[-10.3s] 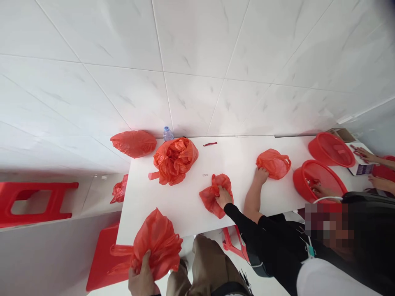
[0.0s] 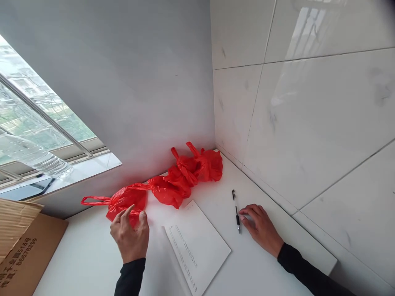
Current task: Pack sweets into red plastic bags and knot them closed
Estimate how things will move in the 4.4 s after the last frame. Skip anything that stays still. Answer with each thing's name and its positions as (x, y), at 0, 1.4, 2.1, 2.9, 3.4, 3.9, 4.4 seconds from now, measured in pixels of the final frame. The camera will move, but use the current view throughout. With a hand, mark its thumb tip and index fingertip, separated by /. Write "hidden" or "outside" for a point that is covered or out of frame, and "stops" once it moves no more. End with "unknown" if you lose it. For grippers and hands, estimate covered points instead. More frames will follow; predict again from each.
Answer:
knotted red plastic bag: (128, 203) (117, 260) outside outside (126, 271) (127, 219) (127, 219)
untied red plastic bag of sweets: (165, 191) (165, 191) (165, 191) (165, 191) (165, 191) (165, 191) (147, 222)
left hand: (143, 211)/(134, 205) (113, 278)/(107, 270) outside unknown
right hand: (242, 216)/(239, 214) (242, 220)/(240, 217) (246, 225)/(242, 220) (244, 229)/(243, 223) (241, 224)/(239, 219) (237, 222)/(236, 219) (238, 222)/(237, 220)

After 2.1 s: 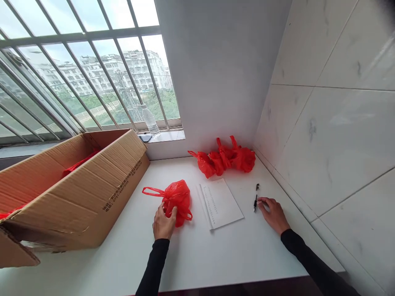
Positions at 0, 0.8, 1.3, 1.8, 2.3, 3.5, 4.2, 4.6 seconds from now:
knotted red plastic bag: (177, 201) (180, 193) (181, 188) (183, 166) stops
untied red plastic bag of sweets: (205, 164) (205, 164) (205, 164) (205, 164) (195, 170) (220, 234) (209, 237) (208, 241)
left hand: (173, 206)/(166, 203) (84, 183)/(64, 176) (178, 182)/(172, 180) (195, 161)/(189, 157) (189, 163)/(191, 165) (201, 227)/(203, 223) (200, 236)/(193, 239) (192, 233)/(183, 228)
right hand: (259, 203)/(258, 201) (257, 206)/(257, 205) (255, 202)/(255, 201) (253, 199)/(253, 200) (254, 197)/(253, 199) (249, 219)/(247, 226) (227, 234)/(220, 223) (241, 242)/(235, 249)

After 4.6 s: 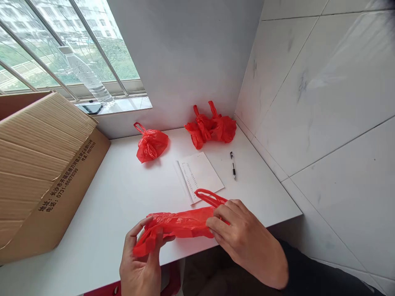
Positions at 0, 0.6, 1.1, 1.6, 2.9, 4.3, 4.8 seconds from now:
untied red plastic bag of sweets: (184, 224) (193, 233) (194, 225) (191, 230) (193, 226) stops
left hand: (160, 227)/(152, 219) (178, 236)/(171, 221) (175, 225)/(173, 220) (176, 224)/(173, 216) (182, 223)/(164, 213) (168, 216)/(174, 210) (172, 215)/(178, 208)
right hand: (219, 223)/(213, 231) (213, 220)/(206, 199) (220, 226)/(215, 231) (199, 226)/(193, 221) (203, 220)/(203, 222) (218, 223)/(212, 222) (214, 214)/(209, 212)

